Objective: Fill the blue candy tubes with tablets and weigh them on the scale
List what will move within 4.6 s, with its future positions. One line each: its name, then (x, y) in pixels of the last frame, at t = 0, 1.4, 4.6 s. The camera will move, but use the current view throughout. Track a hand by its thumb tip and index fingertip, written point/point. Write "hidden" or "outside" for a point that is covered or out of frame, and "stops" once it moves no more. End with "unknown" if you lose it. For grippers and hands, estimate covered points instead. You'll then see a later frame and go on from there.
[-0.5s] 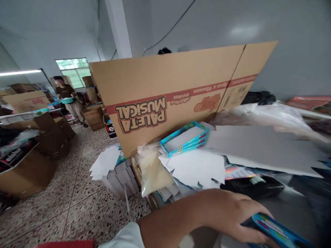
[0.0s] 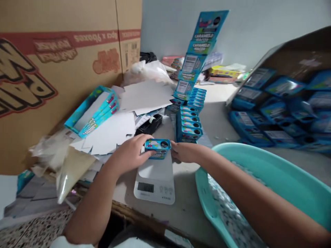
blue candy tin: (157, 148) (151, 154) (144, 150)
left hand: (150, 150)/(153, 140) (148, 157)/(147, 146) (147, 161)/(142, 144)

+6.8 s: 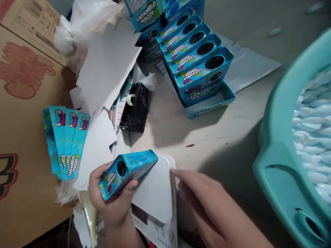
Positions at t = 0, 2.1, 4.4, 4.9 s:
blue candy tin: (127, 174) (116, 186) hidden hidden
white digital scale: (154, 203) (152, 213) (165, 229) (165, 229)
right hand: (173, 184)/(163, 180) (166, 168)/(158, 173) (175, 244)/(173, 244) unknown

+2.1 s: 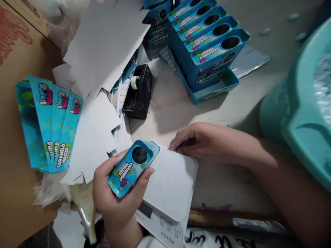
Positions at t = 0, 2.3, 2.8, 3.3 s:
blue candy tin: (132, 167) hidden hidden (160, 152)
white digital scale: (165, 195) (194, 202) stops
right hand: (176, 150)/(168, 157) (187, 221)/(183, 222) unknown

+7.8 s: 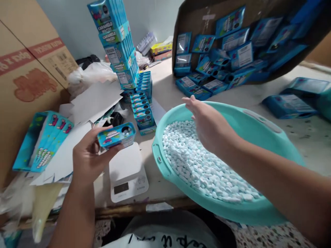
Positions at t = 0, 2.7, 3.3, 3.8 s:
blue candy tin: (117, 136) (131, 121) (149, 119) (148, 118)
left hand: (124, 143)/(114, 128) (129, 125)/(130, 110) (148, 121)/(148, 118) (146, 122)/(144, 120)
right hand: (186, 96)/(178, 98) (179, 156)/(176, 152) (184, 159)/(179, 155) (185, 156)/(180, 156)

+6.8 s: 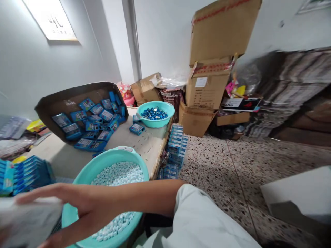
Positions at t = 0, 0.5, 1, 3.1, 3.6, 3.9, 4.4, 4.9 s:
blue candy tin: hidden hidden (50, 224) (55, 223) (49, 247) outside stops
white digital scale: (28, 222) (168, 146) (157, 141) (150, 141) stops
blue display tray of candy tins: (20, 217) (20, 217) (20, 217) (44, 207) (36, 227) (39, 247) stops
small round blue cap: hidden hidden hidden hidden hidden hidden (18, 217) (9, 224)
small round blue cap: hidden hidden hidden hidden hidden hidden (53, 206) (52, 218)
small round blue cap: hidden hidden hidden hidden hidden hidden (46, 196) (47, 204)
right hand: (36, 247)/(15, 203) (181, 142)/(181, 142) (165, 137)/(167, 137) unknown

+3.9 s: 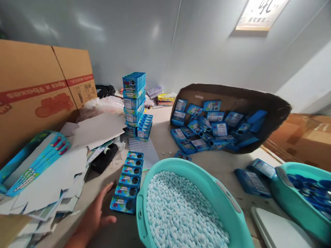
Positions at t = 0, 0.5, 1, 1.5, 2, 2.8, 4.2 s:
small round blue cap: hidden (152, 174) (132, 149) (142, 154) (141, 154) (142, 153) hidden
small round blue cap: hidden (159, 182) (151, 185) (167, 176) (167, 176) (161, 176) (139, 161)
small round blue cap: hidden (161, 168) (154, 170) (173, 164) (174, 164) (167, 166) (168, 165)
left hand: (115, 211)/(111, 183) (159, 180)/(160, 168) (134, 152)/(135, 152) (141, 157)/(142, 154) (140, 157)/(141, 154) (159, 182)/(158, 178) (139, 163)/(139, 155)

